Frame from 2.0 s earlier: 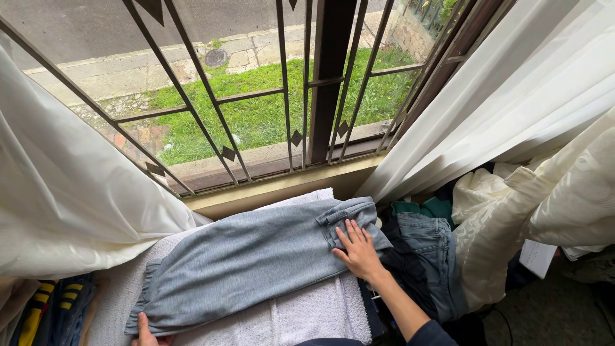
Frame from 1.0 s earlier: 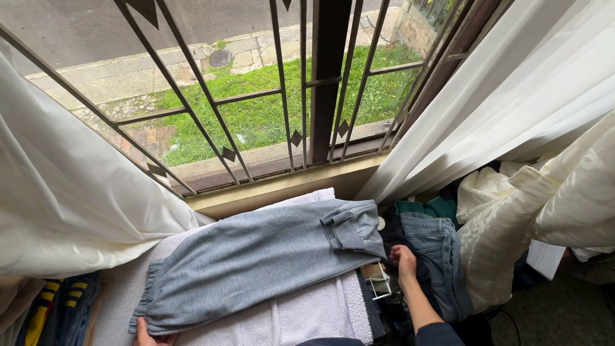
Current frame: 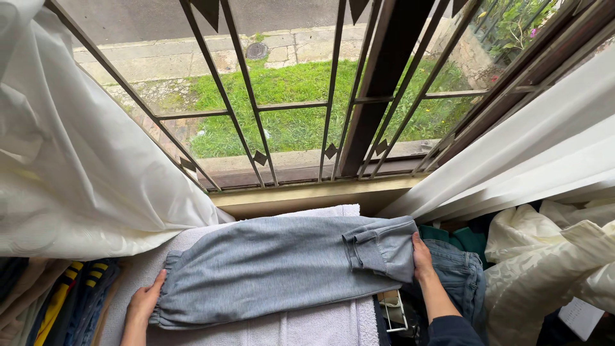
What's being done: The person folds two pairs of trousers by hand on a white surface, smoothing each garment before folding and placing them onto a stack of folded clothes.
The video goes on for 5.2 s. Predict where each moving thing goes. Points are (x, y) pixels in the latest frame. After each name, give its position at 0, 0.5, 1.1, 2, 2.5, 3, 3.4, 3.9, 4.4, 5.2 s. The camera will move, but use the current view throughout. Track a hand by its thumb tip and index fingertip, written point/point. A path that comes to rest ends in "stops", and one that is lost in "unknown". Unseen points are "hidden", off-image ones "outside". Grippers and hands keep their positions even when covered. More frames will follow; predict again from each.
grey sweatpants: (286, 267) (290, 262) (298, 257) (278, 265) (270, 264) (258, 269) (265, 259) (256, 261) (253, 260) (246, 265)
left hand: (168, 266)/(164, 286) (161, 261)/(156, 266) (171, 263)/(163, 262) (337, 216)/(340, 217) (349, 198)/(345, 214) (304, 207)/(301, 222) (240, 229)/(250, 227) (199, 247)/(206, 247) (187, 248)/(189, 259) (234, 277)/(231, 273)
right hand: (412, 229)/(406, 231) (428, 213)/(424, 215) (436, 199)/(445, 219) (376, 198)/(381, 195) (349, 254)/(344, 222) (348, 269)/(347, 257) (336, 274)/(333, 264) (335, 267)/(331, 262) (334, 267)/(331, 263) (318, 223)/(314, 213)

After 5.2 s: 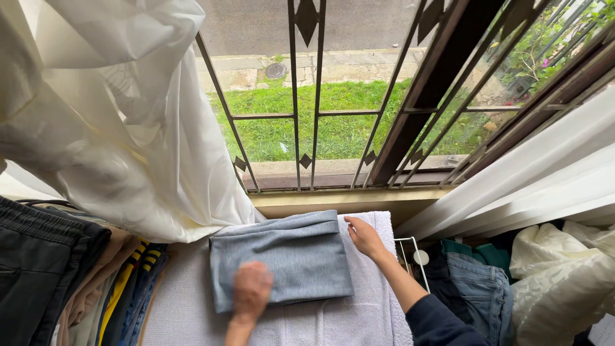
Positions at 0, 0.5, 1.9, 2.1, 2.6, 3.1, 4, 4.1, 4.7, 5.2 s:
grey sweatpants: (281, 260) (279, 265) (282, 263) (282, 263) (282, 263) (281, 264) (285, 261) (289, 261) (313, 257) (324, 255)
left hand: (270, 271)/(266, 267) (344, 286)/(350, 276) (347, 303)/(354, 295) (345, 300)/(352, 294) (345, 304)/(352, 298) (251, 263)/(238, 251) (237, 250)/(231, 249) (244, 247)/(238, 244) (318, 268)/(325, 257) (313, 278)/(322, 277)
right hand: (347, 226)/(343, 216) (336, 224)/(333, 223) (334, 199)/(332, 201) (345, 215)/(337, 214) (335, 204)/(336, 209) (311, 243)/(309, 230) (286, 267)/(281, 258) (279, 268)/(272, 255) (302, 238)/(309, 231) (325, 222)/(323, 223)

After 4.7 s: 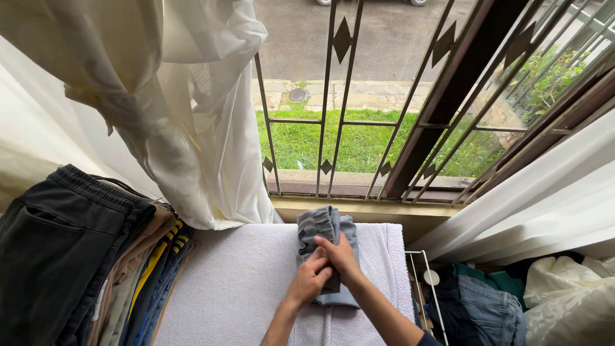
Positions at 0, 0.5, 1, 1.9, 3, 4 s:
grey sweatpants: (327, 255) (337, 252) (354, 239) (285, 250) (23, 297) (50, 269)
left hand: (330, 266)/(338, 257) (326, 273)/(334, 274) (297, 248)/(291, 244) (191, 299)/(211, 275) outside (69, 278)/(24, 273)
right hand: (317, 237)/(324, 233) (340, 225)/(338, 226) (362, 207)/(357, 210) (316, 184)/(305, 179) (68, 166)/(80, 161) (53, 223)/(48, 191)

